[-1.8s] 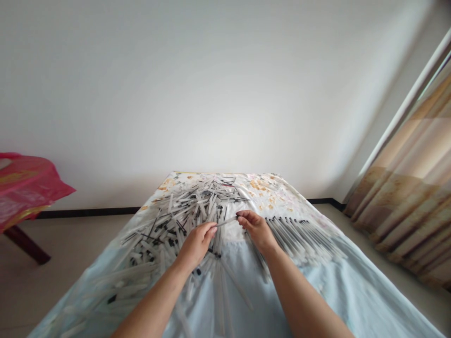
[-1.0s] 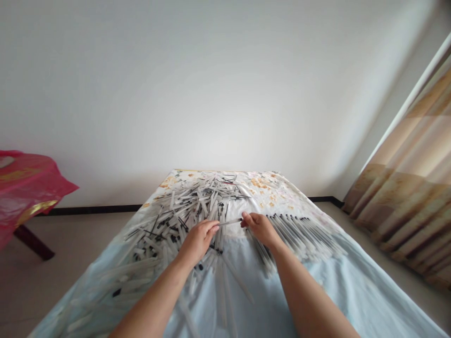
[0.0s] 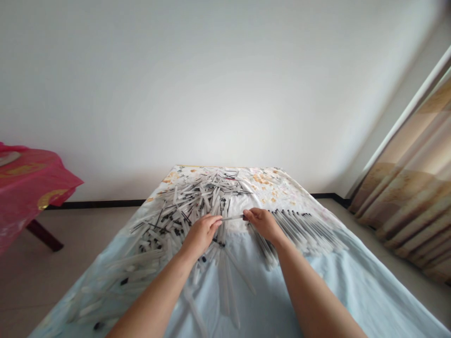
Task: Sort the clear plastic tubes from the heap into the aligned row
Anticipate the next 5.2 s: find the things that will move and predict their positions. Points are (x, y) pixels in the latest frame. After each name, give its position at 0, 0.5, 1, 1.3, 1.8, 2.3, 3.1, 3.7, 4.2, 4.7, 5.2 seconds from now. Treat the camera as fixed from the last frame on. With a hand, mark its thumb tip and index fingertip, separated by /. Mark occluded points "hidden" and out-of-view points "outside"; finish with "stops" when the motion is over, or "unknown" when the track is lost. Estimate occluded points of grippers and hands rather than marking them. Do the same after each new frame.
clear plastic pen tube: (228, 219) (227, 220) (202, 214) (192, 196) (192, 200) (194, 201) (196, 200) (213, 213) (215, 214) (215, 216) (226, 220)
left hand: (221, 221)/(225, 218) (221, 224)/(224, 221) (210, 212)/(210, 207) (197, 203)/(195, 200) (196, 198)/(193, 200) (202, 206)/(200, 205) (205, 205)/(203, 203) (216, 213)/(214, 211) (221, 217)/(220, 216) (222, 218)/(219, 220) (229, 218)/(227, 219)
right hand: (246, 212)/(245, 220) (244, 216)/(242, 218) (229, 229)/(226, 226) (215, 250)/(209, 246) (200, 238)/(207, 235) (206, 241)/(209, 240) (222, 264)/(221, 257) (234, 233)/(231, 232) (231, 230)/(229, 228) (231, 229)/(231, 228) (235, 219)/(234, 218)

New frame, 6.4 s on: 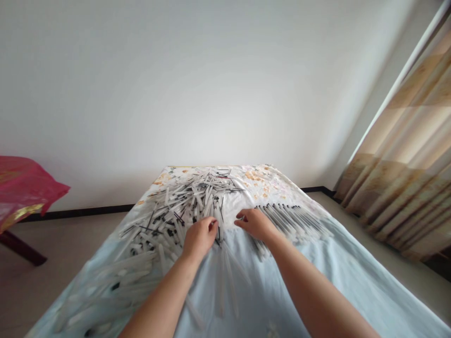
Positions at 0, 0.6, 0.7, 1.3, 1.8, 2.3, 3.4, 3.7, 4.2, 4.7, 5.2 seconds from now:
clear plastic pen tube: hidden hidden hidden (196, 205) (194, 210) (194, 213) (191, 207) (195, 207) (198, 211) (201, 212) (203, 213)
thin black ink refill: hidden hidden hidden hidden hidden (213, 226) (230, 199) (230, 200) (228, 204) (204, 212) (205, 213)
left hand: (217, 224)/(218, 224) (209, 234)/(212, 226) (208, 234)/(212, 225) (205, 212)/(205, 214) (204, 212)/(202, 214) (207, 215)/(205, 214) (199, 207)/(197, 204) (202, 209)/(200, 205) (205, 211)/(205, 207) (211, 212)/(210, 208) (213, 213)/(211, 210)
right hand: (237, 222)/(238, 218) (228, 226)/(228, 224) (227, 225)/(227, 223) (218, 234)/(210, 229) (215, 235)/(211, 236) (211, 240)/(209, 239) (248, 195)/(247, 195) (246, 197)/(246, 197) (245, 199)/(244, 199) (230, 218)/(228, 214) (230, 226)/(228, 224)

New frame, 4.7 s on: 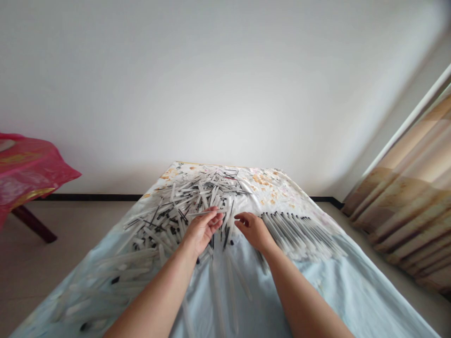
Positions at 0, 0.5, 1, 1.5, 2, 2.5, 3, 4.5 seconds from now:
clear plastic pen tube: (206, 213) (208, 215) (212, 216) stops
thin black ink refill: (209, 213) (210, 215) (214, 216) stops
small black pen tip: hidden (234, 229) (237, 216) (236, 216) stops
left hand: (216, 214)/(216, 209) (218, 216)/(217, 212) (222, 217)/(220, 213) (224, 218)/(222, 215) (225, 219)/(223, 216) stops
right hand: (236, 223)/(233, 218) (235, 230)/(233, 229) (239, 219)/(237, 214) (239, 218)/(238, 214) (238, 217)/(236, 223) (241, 215)/(238, 225) (239, 218)/(235, 218) (241, 218)/(238, 225)

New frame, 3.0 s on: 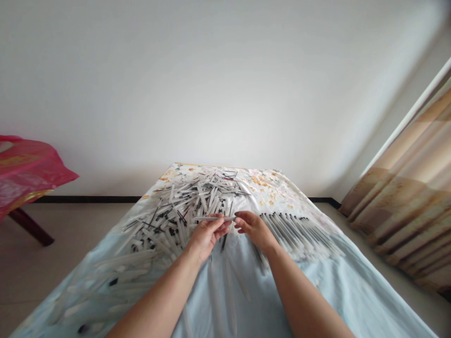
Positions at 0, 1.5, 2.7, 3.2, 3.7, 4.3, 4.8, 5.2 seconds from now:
clear plastic pen tube: (214, 219) (213, 219) hidden (205, 210) (204, 222) (207, 223) (217, 219) (221, 225)
right hand: (238, 219)/(234, 219) (239, 218)/(237, 225) (222, 251)/(228, 251) (227, 245)/(227, 242) (230, 244)/(229, 242) (210, 255)/(206, 248) (244, 222)/(238, 218) (241, 226)/(235, 221)

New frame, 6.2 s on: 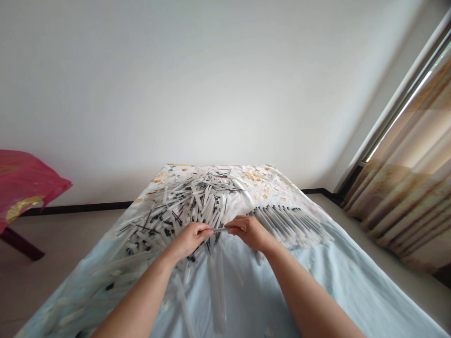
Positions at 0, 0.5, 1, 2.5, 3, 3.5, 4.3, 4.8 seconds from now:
clear plastic pen tube: (217, 230) (219, 224) (220, 222) (283, 226) hidden hidden hidden hidden
left hand: (214, 231)/(216, 235) (214, 226)/(218, 221) (214, 224)/(217, 224) (227, 252)/(234, 249) (225, 240)/(229, 239) (198, 213)/(195, 214) (198, 213)/(196, 213) (206, 217)/(204, 216)
right hand: (229, 230)/(223, 229) (231, 225)/(227, 227) (232, 224)/(227, 221) (274, 221)/(275, 216) (242, 216)/(240, 212) (216, 242)/(208, 242) (226, 217)/(219, 213) (225, 220)/(215, 207)

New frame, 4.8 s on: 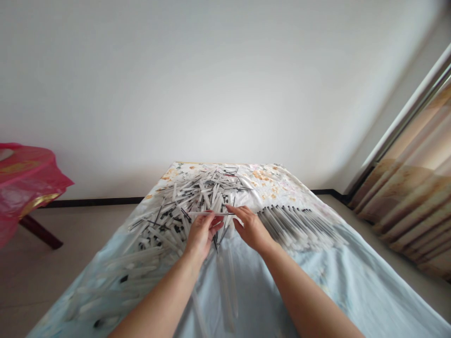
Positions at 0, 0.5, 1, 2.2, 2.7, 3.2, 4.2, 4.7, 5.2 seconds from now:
thin black ink refill: (229, 214) (225, 212) (202, 214) (203, 213) (204, 213) (209, 213) (212, 215) stops
small black pen tip: hidden hidden hidden hidden (226, 227) (232, 212) (232, 215) stops
left hand: (216, 215)/(213, 214) (213, 215)/(210, 213) (205, 212)/(204, 212) (210, 214)/(207, 212) (209, 213)/(207, 212) (212, 214)/(210, 212) (218, 216)/(215, 214) stops
right hand: (235, 219)/(225, 206) (249, 208)/(239, 199) (228, 228)/(226, 227) (214, 248)/(210, 244) (227, 232)/(225, 226) (234, 217)/(231, 212) (233, 218)/(233, 215) (238, 213)/(232, 221) (234, 219)/(233, 215)

